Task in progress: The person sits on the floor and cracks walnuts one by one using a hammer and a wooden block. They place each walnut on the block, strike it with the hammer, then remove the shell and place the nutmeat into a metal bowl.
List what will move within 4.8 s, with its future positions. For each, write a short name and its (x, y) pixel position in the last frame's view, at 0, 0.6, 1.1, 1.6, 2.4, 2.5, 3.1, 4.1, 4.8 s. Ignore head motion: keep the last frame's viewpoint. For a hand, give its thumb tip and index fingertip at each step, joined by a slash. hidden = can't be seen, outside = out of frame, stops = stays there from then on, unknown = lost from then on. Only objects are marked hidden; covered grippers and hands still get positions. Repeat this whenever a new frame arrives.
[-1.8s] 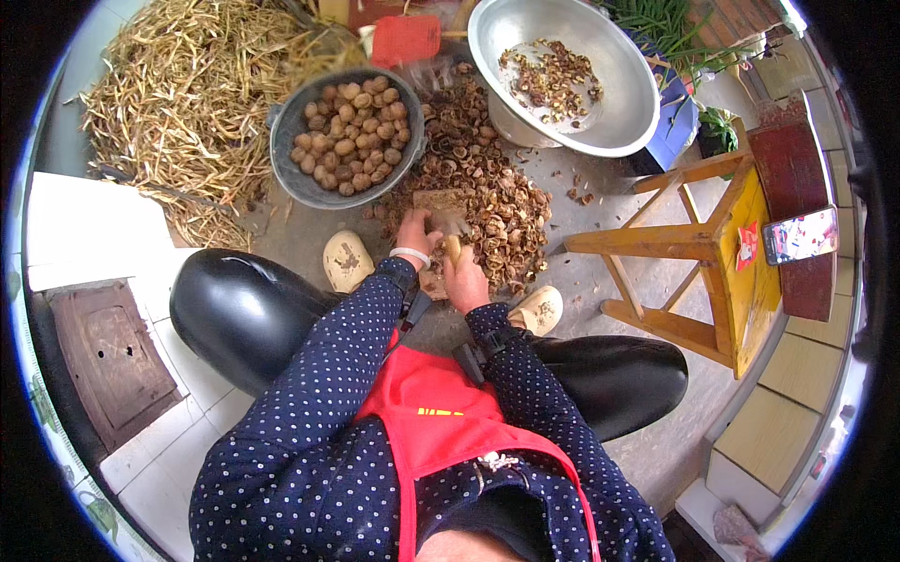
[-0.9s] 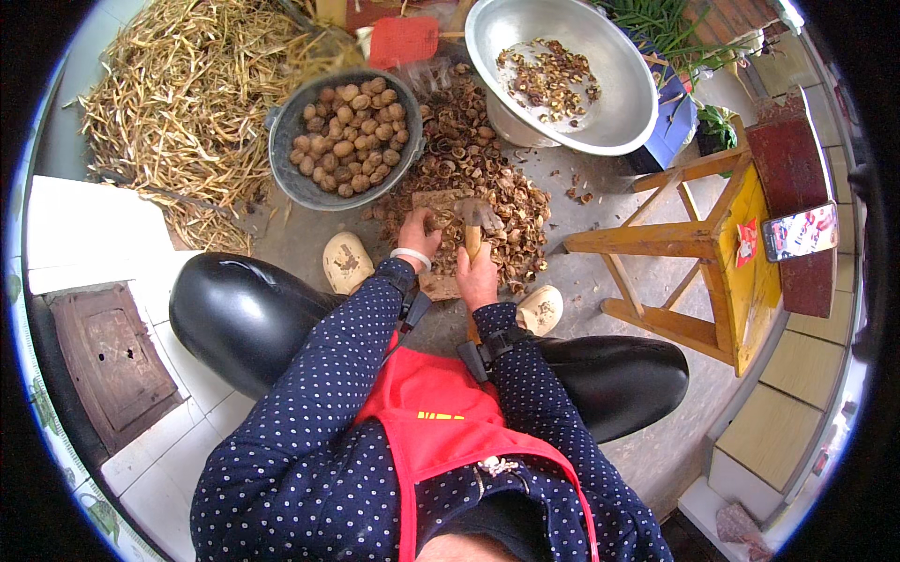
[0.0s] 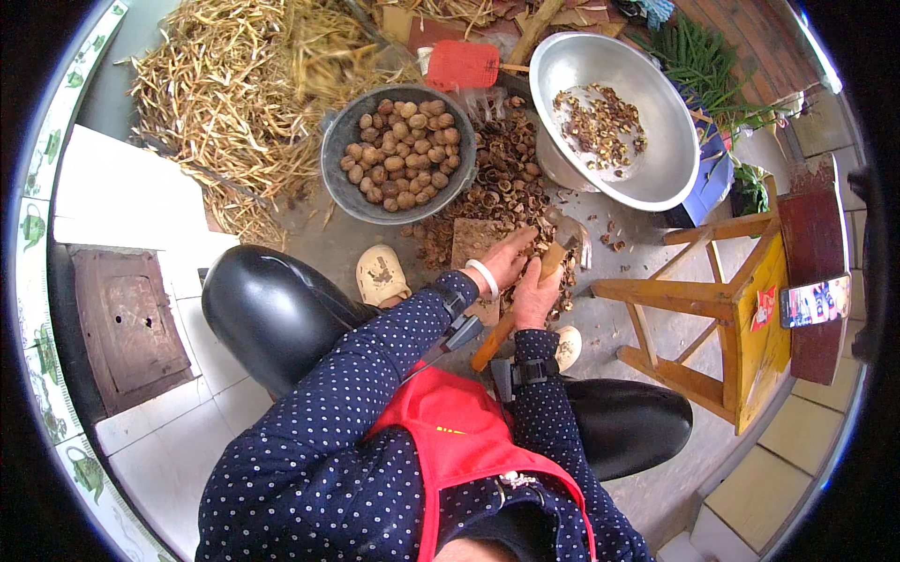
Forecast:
claw hammer with wooden handle: (544, 271) (515, 264) (517, 267) (506, 277) (495, 284) (497, 284) (511, 282) (494, 295) (495, 265)
walnuts: hidden hidden (443, 157) (472, 253) (471, 257) (471, 256) (470, 250) hidden hidden
left hand: (520, 254)/(535, 229) (396, 200)/(393, 184) (446, 167)/(443, 142) (475, 262)/(468, 242) (476, 270)/(468, 246) (477, 270)/(468, 245) (473, 241)/(470, 240) (514, 241)/(512, 233) (514, 227)/(513, 225)
right hand: (536, 259)/(543, 257) (506, 261)/(519, 263) (508, 262)/(520, 264) (496, 276)/(511, 279) (486, 290)/(500, 291) (488, 289)/(503, 289) (501, 277)/(513, 282) (528, 262)/(547, 246) (795, 342)/(819, 312)

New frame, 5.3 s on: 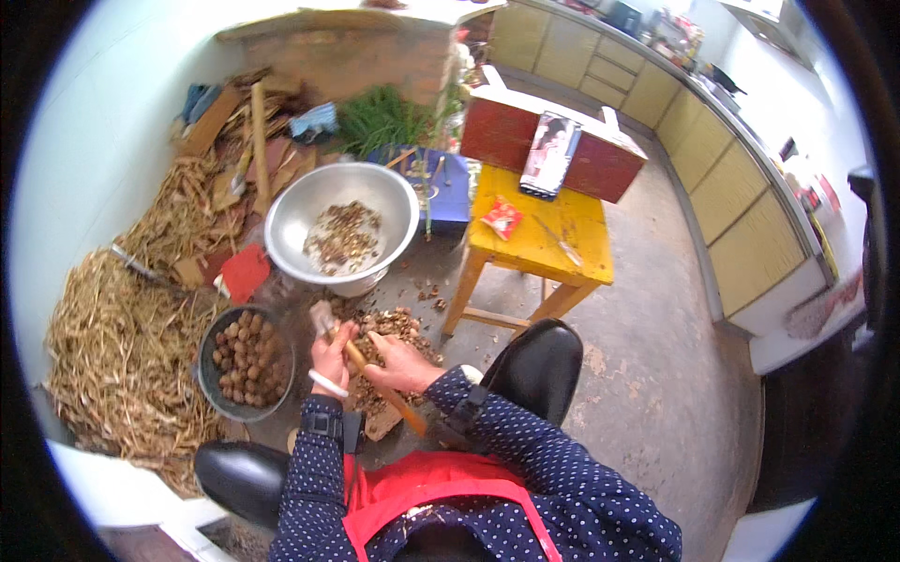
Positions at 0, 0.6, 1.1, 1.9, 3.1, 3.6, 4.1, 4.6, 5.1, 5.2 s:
claw hammer with wooden handle: (357, 360) (380, 356) (384, 366) (388, 378) (379, 379) (380, 372) (379, 375) (372, 376) (382, 373) (381, 374)
walnuts: hidden hidden hidden (352, 385) (345, 383) (329, 359) hidden hidden hidden hidden
left hand: (347, 326)/(342, 321) (259, 357)/(251, 355) (259, 373)/(252, 365) (356, 393)/(345, 379) (352, 386)/(335, 377) (336, 358)/(333, 358) (271, 371)/(271, 374) (267, 385)/(254, 382) (350, 384)/(334, 371) (352, 398)/(336, 384)
right hand: (374, 357)/(374, 331) (368, 365)/(371, 360) (369, 370)/(377, 373) (376, 385)/(385, 385) (373, 378)/(382, 383) (374, 372)/(383, 380) (368, 375)/(377, 381) (366, 376)/(375, 381) (374, 371)/(384, 381) (373, 372)/(384, 383)

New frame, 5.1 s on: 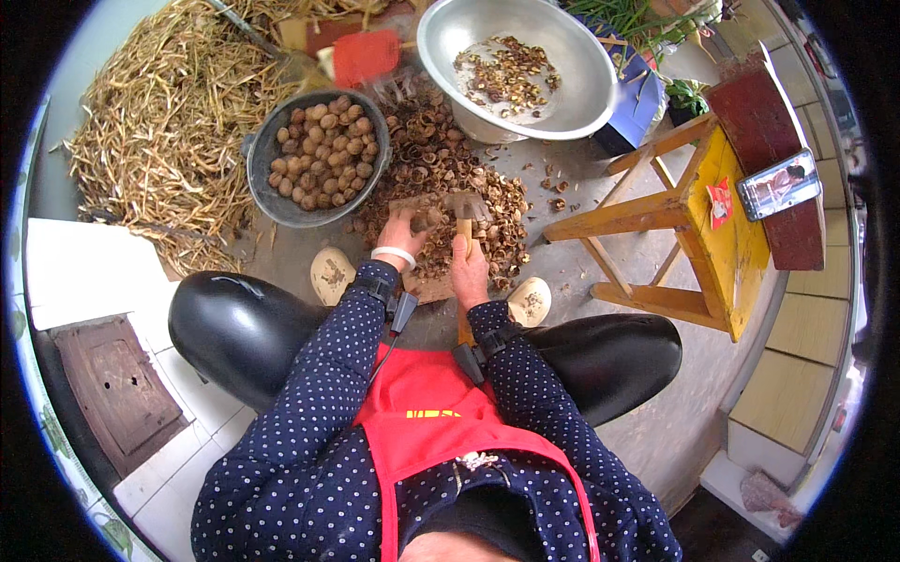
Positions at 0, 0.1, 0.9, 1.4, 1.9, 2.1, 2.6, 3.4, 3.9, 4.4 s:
claw hammer with wooden handle: (464, 242) (463, 243) (447, 249) (452, 246) (459, 242) (464, 237) (448, 240) (460, 240) (445, 247) (440, 256)
left hand: (421, 231)/(410, 208) (412, 245)/(403, 221) (424, 238)/(411, 221) (424, 238)/(411, 221) (426, 199)/(412, 173) (433, 166)/(426, 142) (351, 162)/(342, 142) (419, 233)/(414, 214) (427, 242)/(414, 226) (428, 240)/(413, 226)
right hand: (459, 236)/(460, 250) (456, 237)/(459, 252) (436, 251)/(446, 253) (446, 245)/(451, 252) (453, 240)/(456, 249) (457, 235)/(457, 247) (444, 240)/(450, 249) (454, 238)/(456, 250) (439, 250)/(446, 255) (436, 259)/(448, 263)

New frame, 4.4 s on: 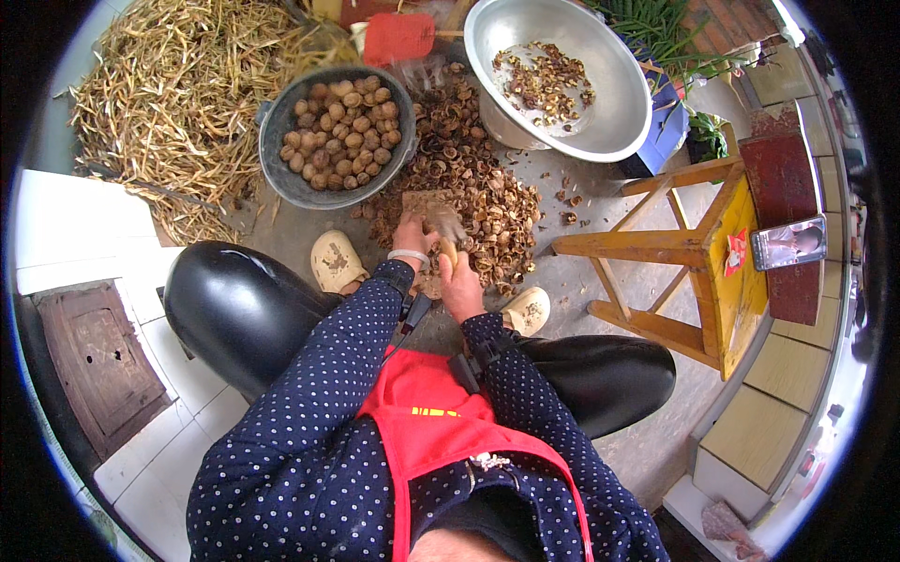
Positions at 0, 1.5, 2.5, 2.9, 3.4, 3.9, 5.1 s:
claw hammer with wooden handle: (449, 254) (467, 238) (468, 246) (452, 250) (447, 255) (474, 248) (472, 244)
walnuts: hidden (377, 154) (425, 223) stops
left hand: (436, 236)/(422, 219) (373, 159)/(376, 145) (425, 233)/(422, 213) stops
right hand: (444, 258)/(455, 263) (462, 239)/(462, 244) (463, 243)/(465, 254) (447, 251)/(455, 258) (444, 254)/(453, 261) (468, 243)/(470, 254) (466, 241)/(466, 254)

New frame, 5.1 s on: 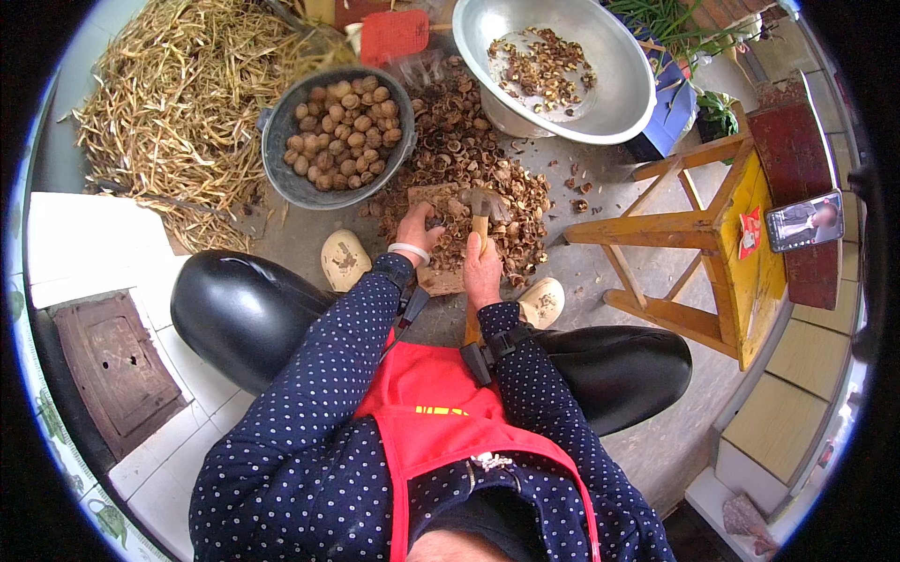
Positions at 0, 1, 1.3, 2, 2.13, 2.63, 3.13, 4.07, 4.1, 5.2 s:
claw hammer with wooden handle: (480, 236) (469, 233) (470, 233) (479, 234) (483, 232) (469, 239) (460, 249) (468, 245) (469, 243) (475, 241)
walnuts: hidden (375, 112) (374, 123) (389, 106) (436, 139) (427, 230) (432, 224) (433, 224) (435, 225) (434, 217)
left hand: (440, 231)/(430, 211) (385, 121)/(382, 110) (372, 121)/(369, 116) (397, 105)/(400, 96) (431, 133)/(433, 128) (433, 234)/(426, 220) (438, 232)/(421, 210) (436, 235)/(422, 215) (436, 235)/(425, 215) (440, 226)/(430, 210)
right hand: (473, 234)/(475, 247) (466, 234)/(469, 239) (466, 234)/(469, 239) (472, 233)/(474, 243) (477, 231)/(478, 242) (464, 238)/(469, 249) (455, 249)/(463, 254) (459, 248)/(469, 257) (461, 246)/(469, 255) (469, 240)/(472, 252)

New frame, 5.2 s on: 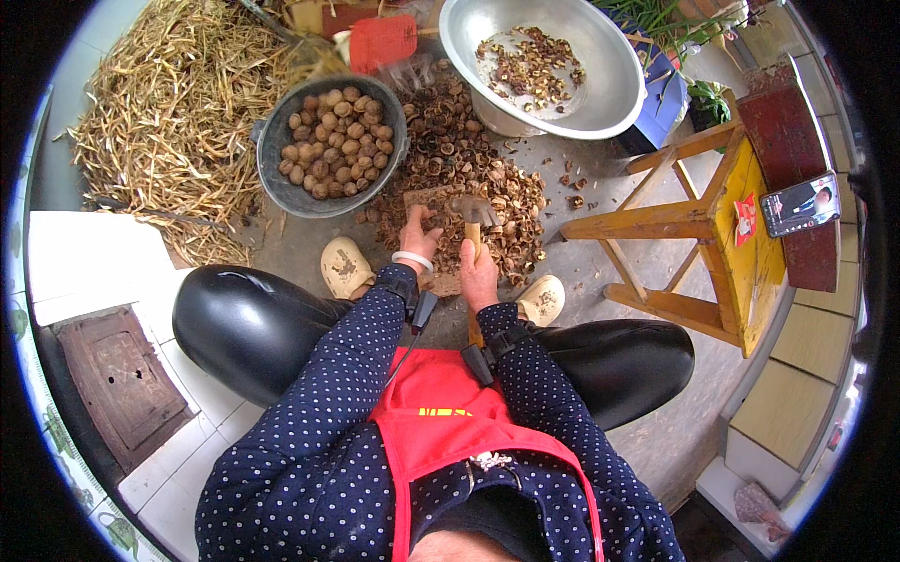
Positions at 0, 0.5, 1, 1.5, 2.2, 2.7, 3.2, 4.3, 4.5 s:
claw hammer with wooden handle: (472, 242) (479, 239) (476, 240) (466, 241) (466, 241) (454, 251) (462, 250) (454, 251) (465, 246)
walnuts: (430, 221) (432, 166) hidden hidden hidden hidden hidden hidden hidden
walnuts: hidden hidden hidden (344, 103) (423, 229) (427, 226) stops
left hand: (437, 229)/(427, 213) (443, 163)/(425, 159) (351, 107)/(350, 91) (358, 101)/(340, 85) (428, 237)/(416, 217) (434, 234)/(422, 216) stops
right hand: (466, 241)/(470, 253) (472, 236)/(474, 250) (465, 239)/(468, 250) (463, 238)/(467, 244) (460, 240)/(465, 252) (449, 254)/(461, 259) (455, 252)/(465, 261) (447, 255)/(462, 260) (454, 247)/(463, 251)

